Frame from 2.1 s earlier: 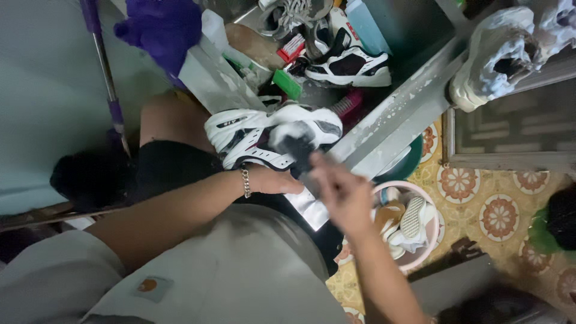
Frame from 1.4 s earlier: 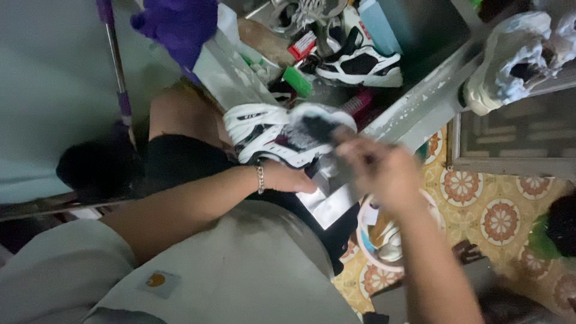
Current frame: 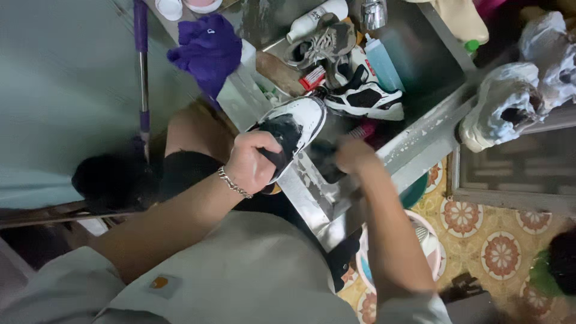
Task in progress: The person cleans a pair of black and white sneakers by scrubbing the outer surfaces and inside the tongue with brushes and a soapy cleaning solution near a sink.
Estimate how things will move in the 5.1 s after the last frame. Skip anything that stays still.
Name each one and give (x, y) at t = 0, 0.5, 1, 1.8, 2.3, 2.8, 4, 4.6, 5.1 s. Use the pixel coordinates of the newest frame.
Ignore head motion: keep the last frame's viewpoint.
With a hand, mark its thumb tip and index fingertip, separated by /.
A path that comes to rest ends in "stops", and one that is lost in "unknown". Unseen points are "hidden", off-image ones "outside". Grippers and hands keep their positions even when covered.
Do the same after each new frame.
black and white sneaker: (286, 133) (321, 133) (327, 133) (323, 138) (316, 137) (306, 123) (308, 122) (312, 124) (310, 130)
black scrubbing brush: (326, 158) (333, 136) (332, 141) (328, 132) (359, 125) (285, 146) (294, 139) (285, 148) (322, 147)
left hand: (278, 150)/(272, 146) (307, 147)/(291, 140) (304, 142)/(299, 136) (307, 114)/(315, 115) (267, 87)/(314, 88) (265, 65)/(284, 79) (274, 59)/(298, 72) (267, 56)/(323, 83) (276, 66)/(313, 86)
right hand: (340, 157)/(338, 153) (342, 162)/(343, 156) (345, 164)/(342, 165) (353, 158)/(351, 158) (356, 152)/(353, 156) (307, 162)/(308, 166) (310, 160)/(311, 160) (314, 172)/(310, 165) (334, 175)/(329, 176)

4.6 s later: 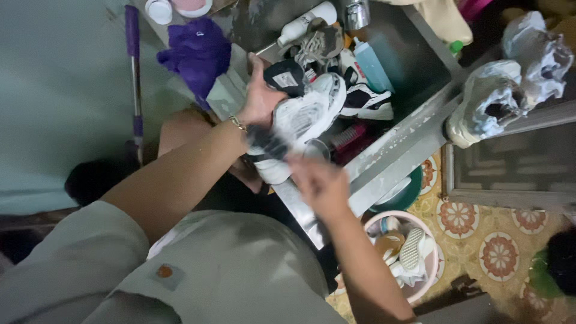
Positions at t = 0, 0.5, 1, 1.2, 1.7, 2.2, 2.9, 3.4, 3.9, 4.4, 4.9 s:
black and white sneaker: (297, 121) (296, 127) (287, 128) (293, 128) (300, 127) (296, 118) (300, 139) (314, 125) (308, 72) (322, 62) (345, 85)
black scrubbing brush: (269, 143) (306, 142) (318, 139) (324, 144) (333, 148) (316, 159) (332, 129) (327, 140) (322, 149) (319, 150) (355, 96)
left hand: (250, 54)/(306, 81) (259, 63)/(299, 84) (281, 119)/(291, 93) (269, 167)/(281, 147) (289, 170)/(291, 149) (289, 178)/(286, 160) (306, 152)/(307, 118) (280, 115)/(303, 116) (273, 62)/(293, 61) (293, 64)/(307, 60) (319, 78)/(324, 80)
right hand: (299, 166)/(295, 159) (319, 169)/(314, 170) (331, 163)/(332, 153) (338, 166)/(338, 155) (336, 175)/(332, 174) (325, 179)/(329, 171) (315, 178)/(337, 142) (325, 156)/(351, 127) (330, 164)/(328, 160) (338, 162)/(330, 155) (347, 124)/(347, 115)

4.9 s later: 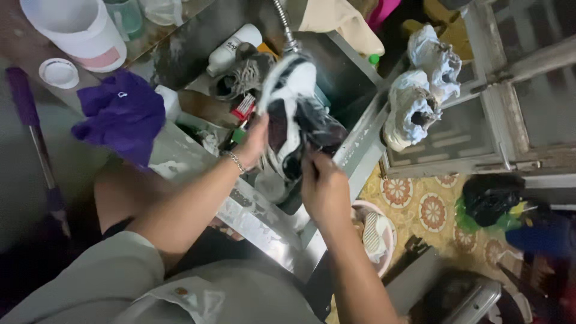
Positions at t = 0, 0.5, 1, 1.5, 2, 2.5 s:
black and white sneaker: (291, 114) (303, 136) (303, 118) (308, 132) stops
black scrubbing brush: (310, 135) (324, 138) (313, 151) (328, 143) (323, 154) (328, 152)
left hand: (266, 113)/(268, 110) (291, 115)/(293, 123) (289, 102)/(289, 109) (301, 116)/(296, 122) (304, 113)/(296, 118) (309, 113)/(302, 118)
right hand: (308, 163)/(306, 154) (322, 149)/(317, 144) (310, 163)/(306, 163) (322, 156)/(318, 154) (323, 169)/(321, 166) (322, 163)/(319, 157)

